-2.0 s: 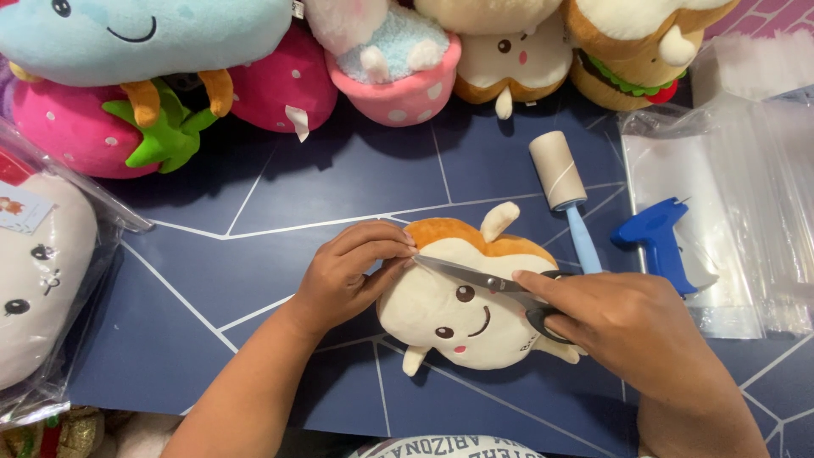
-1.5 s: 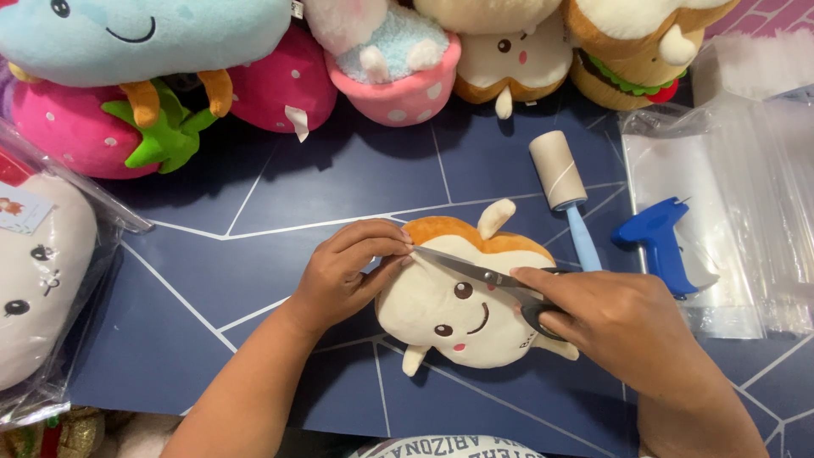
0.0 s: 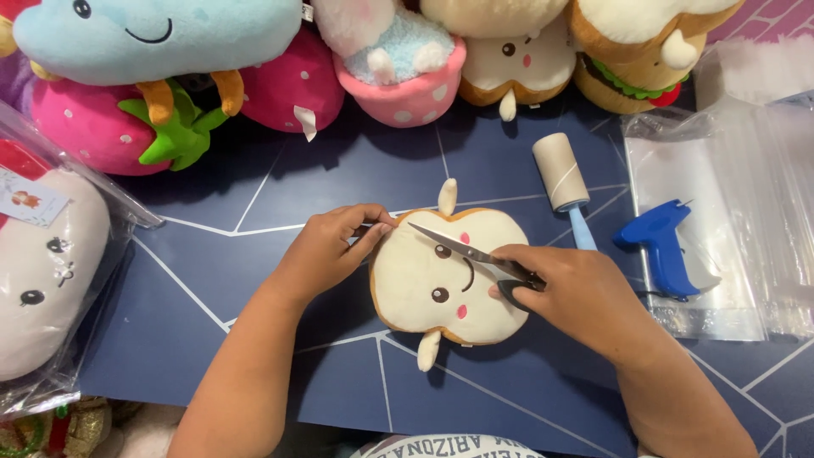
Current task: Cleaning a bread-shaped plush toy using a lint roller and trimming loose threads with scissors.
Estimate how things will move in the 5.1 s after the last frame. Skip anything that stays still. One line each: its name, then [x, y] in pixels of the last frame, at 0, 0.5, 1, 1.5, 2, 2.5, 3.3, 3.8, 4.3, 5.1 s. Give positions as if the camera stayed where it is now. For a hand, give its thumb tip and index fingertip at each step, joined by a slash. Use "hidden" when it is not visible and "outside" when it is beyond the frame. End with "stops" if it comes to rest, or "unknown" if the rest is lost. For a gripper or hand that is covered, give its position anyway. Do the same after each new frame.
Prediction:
bread slice plush toy: [449, 277] [459, 281] [464, 280] [467, 286] [467, 287] [467, 287] [464, 282] [463, 282] [465, 287] [506, 326]
black-handled scissors: [474, 254] [490, 254] [489, 256] [479, 263] [477, 266] [475, 261] [484, 253] [488, 240] [503, 254] [463, 258]
left hand: [383, 229]/[387, 223] [395, 241]/[400, 236] [398, 240]/[401, 236] [401, 232]/[400, 247] [386, 237]/[396, 247] [402, 231]/[402, 234] [421, 228]/[420, 221] [417, 233]/[417, 230] [415, 241]/[412, 238] [462, 287]/[457, 282]
right hand: [519, 290]/[497, 254] [534, 286]/[513, 253] [535, 295]/[510, 252] [531, 295]/[502, 259] [525, 294]/[495, 262] [517, 290]/[493, 258] [502, 288]/[494, 250] [492, 276]/[495, 236] [540, 293]/[510, 245] [480, 283]/[472, 255]

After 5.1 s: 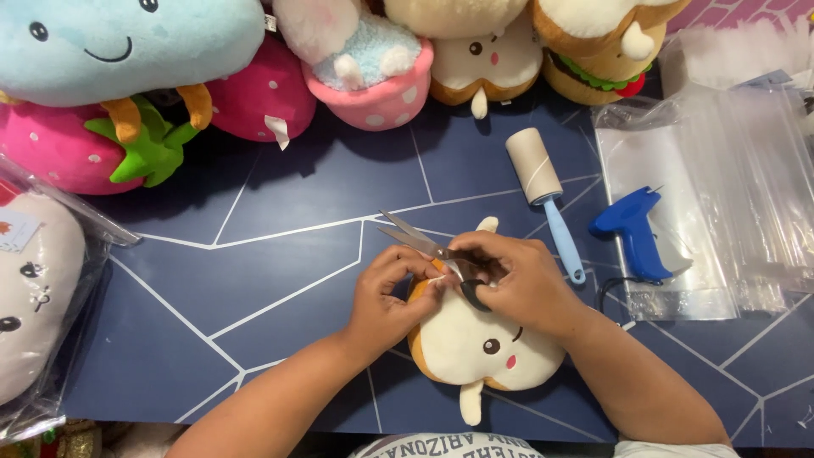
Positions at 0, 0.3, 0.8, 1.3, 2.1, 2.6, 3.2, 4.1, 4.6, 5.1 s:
black-handled scissors: [441, 254] [440, 242] [433, 238] [431, 236] [425, 256] [428, 253] [430, 253] [437, 236] [439, 239] [432, 243]
left hand: [442, 283]/[436, 278] [430, 279]/[428, 272] [425, 279]/[427, 272] [424, 276]/[426, 269] [428, 286]/[427, 277] [428, 282]/[427, 273] [429, 280]/[424, 274] [427, 276]/[429, 271] [429, 278]/[430, 272] [420, 280]/[418, 277]
right hand: [459, 278]/[449, 251] [449, 270]/[440, 241] [438, 271]/[434, 238] [441, 269]/[436, 237] [446, 282]/[433, 251] [448, 279]/[435, 248] [446, 281]/[436, 250] [435, 276]/[435, 238] stops

